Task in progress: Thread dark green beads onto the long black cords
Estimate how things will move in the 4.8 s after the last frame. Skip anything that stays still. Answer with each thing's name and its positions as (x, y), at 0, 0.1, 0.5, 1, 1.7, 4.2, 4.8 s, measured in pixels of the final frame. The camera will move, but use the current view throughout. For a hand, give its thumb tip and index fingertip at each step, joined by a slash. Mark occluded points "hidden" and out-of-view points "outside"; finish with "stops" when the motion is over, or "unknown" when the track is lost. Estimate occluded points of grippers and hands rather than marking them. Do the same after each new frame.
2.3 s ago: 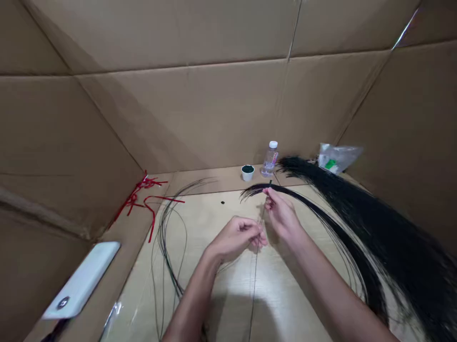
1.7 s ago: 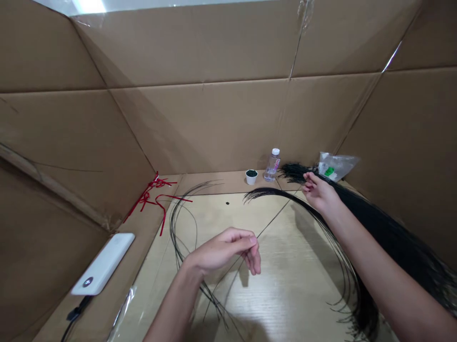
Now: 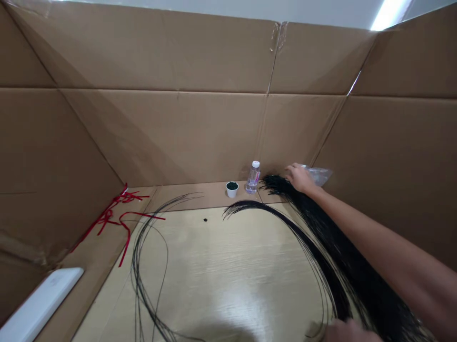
long thin black cord: (164, 276) (164, 276) (165, 259) (165, 239) (206, 262) (180, 293) (191, 290)
right hand: (287, 174)/(287, 172) (285, 178)/(283, 177) (249, 217)/(246, 217) (238, 216)/(237, 219) (234, 220)/(229, 222) (217, 230)/(225, 231) (226, 230)/(230, 232)

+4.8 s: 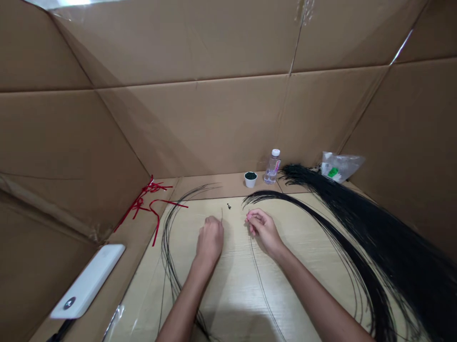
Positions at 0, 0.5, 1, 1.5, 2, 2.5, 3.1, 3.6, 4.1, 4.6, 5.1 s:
long thin black cord: (216, 266) (233, 281) (238, 289) (239, 291) (241, 291) (244, 281) (225, 275) (232, 277) (234, 286) stops
long thin black cord: (260, 280) (262, 282) (261, 283) (261, 283) (261, 281) (261, 278) (261, 280) (261, 280) (270, 290) stops
pinch of dark green beads: (230, 207) (230, 207) (230, 207) (230, 207) (230, 207) (227, 203) (232, 211) (238, 219) (242, 222) stops
left hand: (221, 224)/(222, 227) (251, 229)/(248, 226) (240, 221)/(239, 223) (241, 222)/(240, 225) (228, 211)/(228, 211) (228, 207)/(227, 203) (234, 224)/(238, 228) (238, 218)/(236, 217) (242, 220)/(240, 219) (244, 222)/(241, 218) (244, 223)/(241, 218)
right hand: (246, 215)/(249, 218) (246, 215)/(248, 218) (240, 224)/(242, 229) (239, 225)/(241, 231) (242, 225)/(243, 229) (242, 224)/(243, 227) (243, 224)/(243, 228) (245, 226)/(246, 228) (247, 227)/(249, 231) stops

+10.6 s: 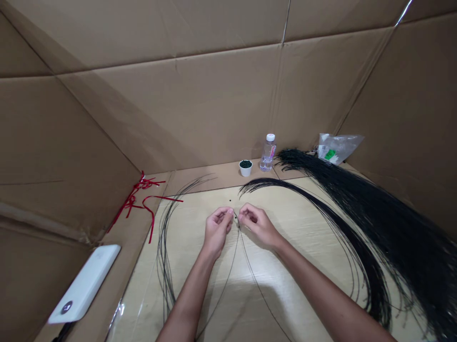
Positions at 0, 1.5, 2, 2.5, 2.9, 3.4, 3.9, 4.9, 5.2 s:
long thin black cord: (256, 282) (263, 284) (262, 285) (263, 286) stops
pinch of dark green beads: (237, 222) (247, 231) (247, 230) (248, 231) (249, 231) (249, 231) (248, 231) (247, 231) (244, 229)
left hand: (234, 210)/(233, 213) (239, 212)/(240, 210) (239, 212)/(240, 211) (240, 213)/(241, 211) stops

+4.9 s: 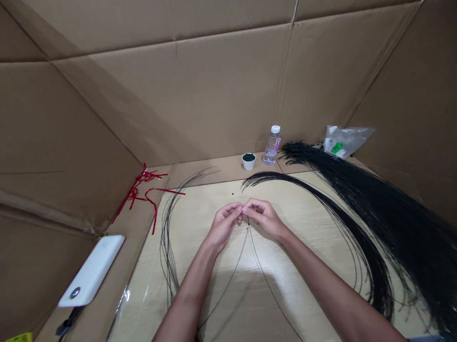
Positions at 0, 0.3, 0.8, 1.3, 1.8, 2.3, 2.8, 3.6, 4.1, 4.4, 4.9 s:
left hand: (244, 208)/(243, 207) (243, 209)/(243, 208) (243, 208)/(241, 209) (238, 204)/(236, 207) (240, 206)/(237, 208) (228, 213)/(233, 212) (232, 209)/(234, 211) (239, 206)/(239, 204) (241, 207)/(240, 206) stops

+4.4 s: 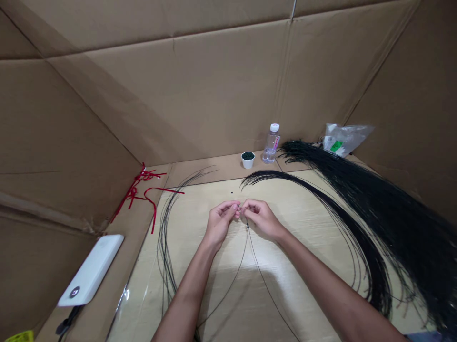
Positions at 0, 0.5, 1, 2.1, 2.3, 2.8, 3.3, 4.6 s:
left hand: (239, 206)/(239, 204) (242, 207)/(240, 205) (242, 209)/(241, 207) (242, 210)/(241, 208) (242, 210)/(241, 208) (241, 211)/(241, 210) (241, 209)/(240, 211) (230, 206)/(232, 204)

